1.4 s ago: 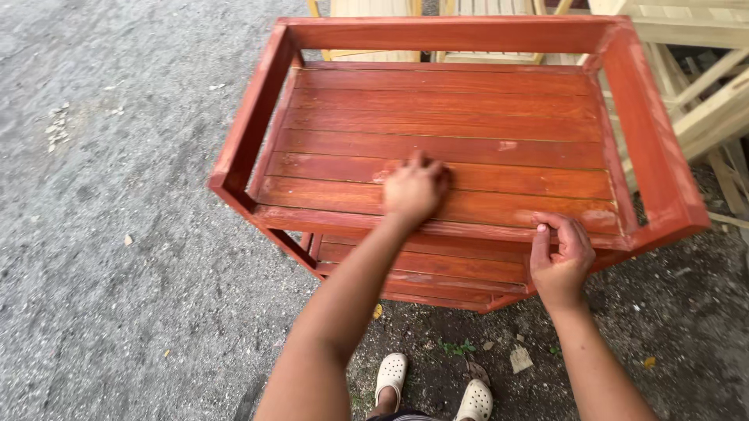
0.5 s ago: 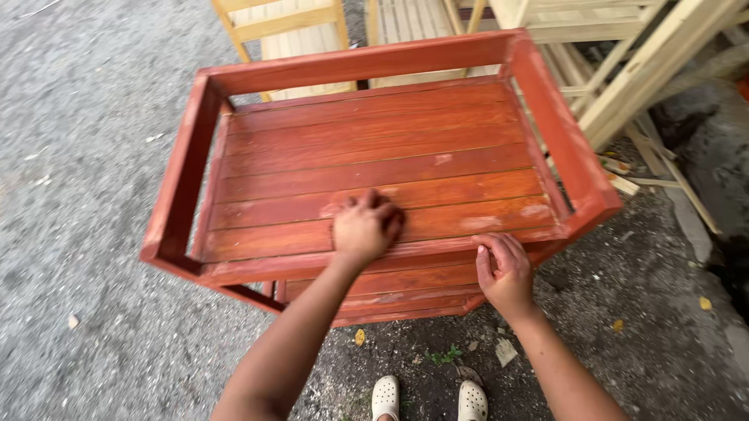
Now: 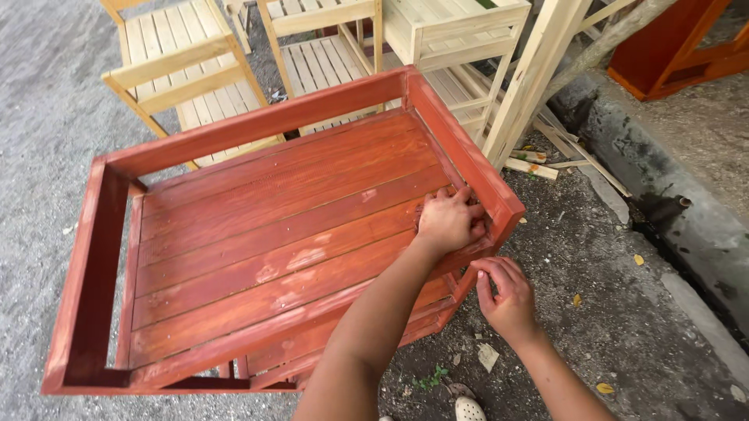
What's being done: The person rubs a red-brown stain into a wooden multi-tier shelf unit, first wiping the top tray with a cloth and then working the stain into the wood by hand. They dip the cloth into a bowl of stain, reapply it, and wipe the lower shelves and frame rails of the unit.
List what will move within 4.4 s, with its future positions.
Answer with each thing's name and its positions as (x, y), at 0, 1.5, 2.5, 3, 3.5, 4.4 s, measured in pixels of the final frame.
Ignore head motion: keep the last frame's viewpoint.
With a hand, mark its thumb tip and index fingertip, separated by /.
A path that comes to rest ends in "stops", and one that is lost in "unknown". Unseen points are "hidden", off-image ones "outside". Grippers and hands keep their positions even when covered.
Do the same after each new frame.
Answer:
red-brown stained cloth: (461, 213) (451, 202) (207, 315) (286, 304) (463, 249) (187, 344)
left hand: (479, 227)/(479, 216) (461, 221)/(465, 212) (223, 318)/(215, 313) (297, 303)/(290, 293) (501, 248)/(486, 232) (199, 335)/(194, 332)
right hand: (481, 271)/(477, 264) (455, 234)/(453, 229) (371, 283)/(369, 277) (427, 306)/(424, 301) (534, 297)/(528, 292) (427, 350)/(423, 345)

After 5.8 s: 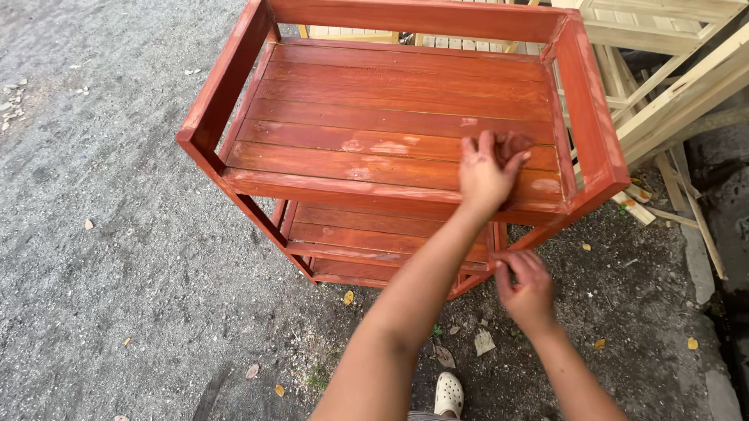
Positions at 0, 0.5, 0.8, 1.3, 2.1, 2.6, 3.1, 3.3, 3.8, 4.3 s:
red-brown stained cloth: (509, 150) (552, 203) (526, 207) (247, 159) (576, 201) (479, 259) (345, 399) outside outside outside
left hand: (529, 154)/(497, 137) (545, 226)/(552, 175) (532, 216)/(528, 188) (260, 163)/(232, 154) (595, 201)/(561, 194) (442, 252)/(461, 240) outside outside outside outside
right hand: (499, 261)/(497, 256) (545, 264)/(543, 259) (517, 261)/(514, 256) (470, 252)/(468, 248) (570, 269)/(567, 265) (506, 270)/(484, 245) (381, 373)/(365, 363) outside outside outside

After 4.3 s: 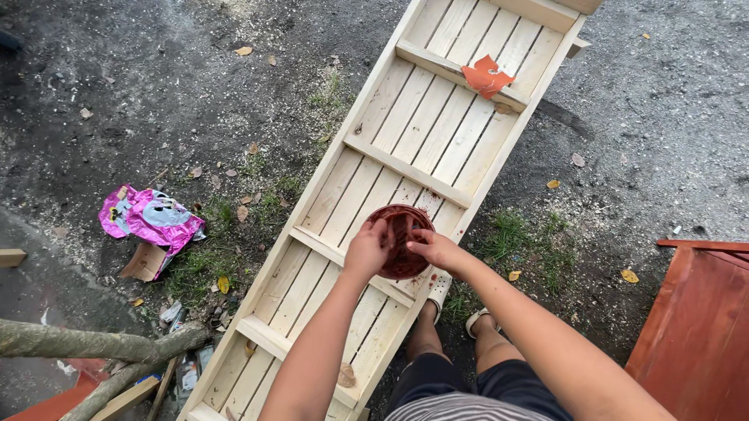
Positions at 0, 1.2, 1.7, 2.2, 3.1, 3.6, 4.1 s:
red-brown stained cloth: (399, 240) (407, 227) (413, 242) (410, 246) (409, 245) (409, 236) (415, 234)
left hand: (389, 241)/(386, 229) (416, 244)/(409, 232) (419, 244)/(419, 239) (397, 237)/(391, 228) (385, 221)/(392, 219) (405, 225)/(399, 227) (404, 215)/(398, 224)
right hand: (404, 242)/(402, 233) (434, 249)/(425, 249) (431, 230)/(423, 239) (415, 228)/(407, 224) (412, 214)/(406, 224) (401, 199)/(395, 220) (409, 198)/(402, 198)

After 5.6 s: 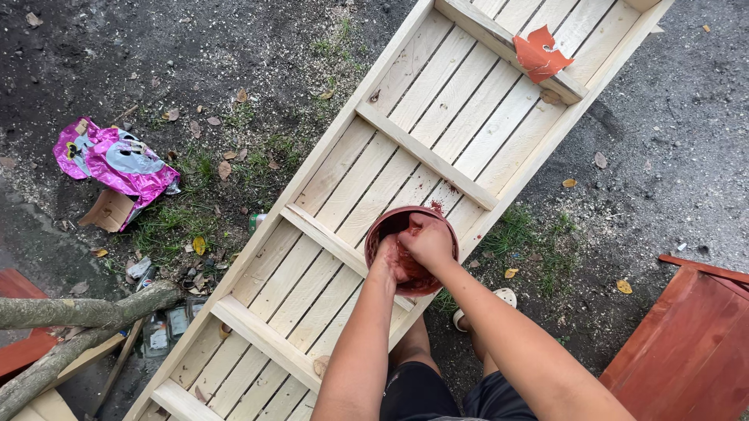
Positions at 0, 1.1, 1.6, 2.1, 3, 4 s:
red-brown stained cloth: (407, 260) (408, 250) (401, 251) (405, 256) (401, 260) (382, 284)
left hand: (410, 222)/(428, 225) (402, 225)/(408, 225) (395, 222)/(396, 219) (398, 226)/(410, 226) (390, 219)/(406, 223) (364, 265)/(391, 249)
right hand: (399, 231)/(407, 224) (401, 238)/(413, 226) (396, 224)/(410, 239) (399, 236)/(411, 234) (395, 239)/(405, 237) (394, 317)/(382, 290)

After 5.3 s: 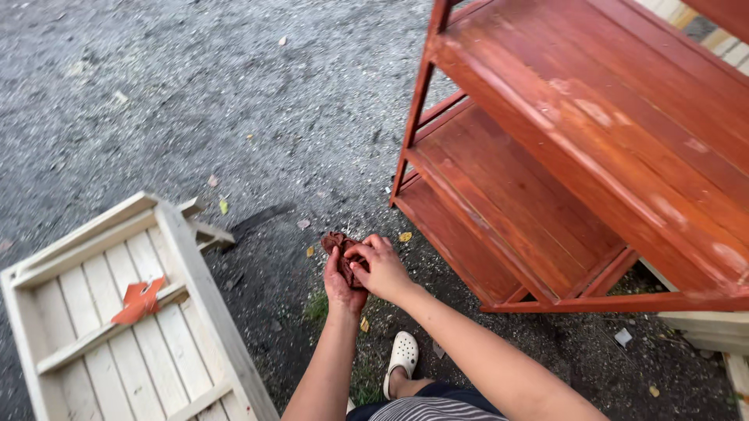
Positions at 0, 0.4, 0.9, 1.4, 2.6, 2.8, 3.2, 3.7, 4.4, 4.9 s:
red-brown stained cloth: (344, 254) (414, 216) (415, 164) (379, 55) (633, 327) (603, 365) (498, 295) (434, 273) (370, 190) (413, 208)
left hand: (332, 246)/(349, 241) (391, 206)/(417, 200) (415, 160)/(413, 144) (383, 58)/(366, 27) (615, 350)/(637, 309) (584, 378)/(611, 339) (502, 302)/(504, 271) (435, 265)/(436, 253) (368, 182)/(361, 172) (421, 211)/(413, 197)
right hand: (350, 266)/(350, 253) (422, 222)/(424, 211) (424, 194)/(426, 181) (427, 195)/(426, 190) (571, 374)/(574, 363) (562, 391)/(563, 381) (516, 338)/(515, 332) (463, 293)/(463, 289) (429, 247)/(431, 239) (444, 252)/(459, 239)

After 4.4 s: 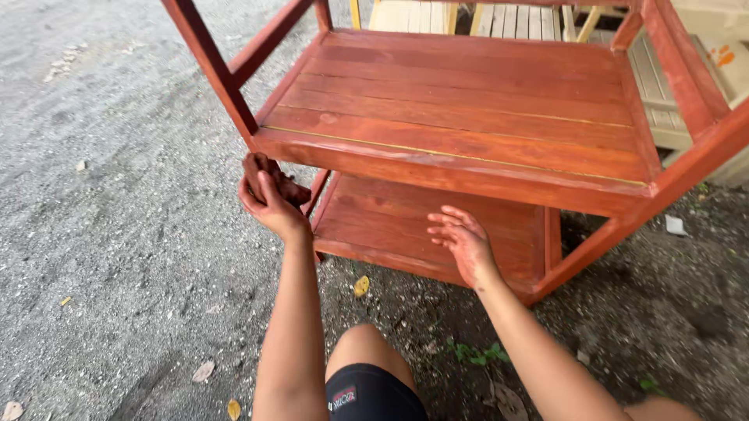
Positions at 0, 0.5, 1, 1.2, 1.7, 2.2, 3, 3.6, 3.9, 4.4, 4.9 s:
red-brown stained cloth: (274, 182) (371, 157) (251, 142) (248, 143) (472, 185) (295, 167) (600, 213) (340, 163) (251, 161) (372, 179) (569, 219)
left hand: (255, 163)/(235, 159) (388, 150)/(358, 137) (238, 135)/(220, 132) (243, 132)/(211, 119) (484, 197)/(468, 165) (280, 147)/(257, 138) (631, 224)/(637, 200) (340, 158)/(317, 143) (238, 136)/(221, 131) (380, 177)/(356, 162) (585, 237)/(583, 207)
right hand: (445, 211)/(438, 197) (477, 199)/(485, 162) (468, 197)/(475, 164) (467, 199)/(473, 165) (506, 218)/(505, 174) (538, 245)/(530, 208) (632, 279)/(630, 242) (530, 245)/(523, 217) (487, 241)/(481, 220) (528, 246)/(521, 224) (573, 291)/(571, 269)

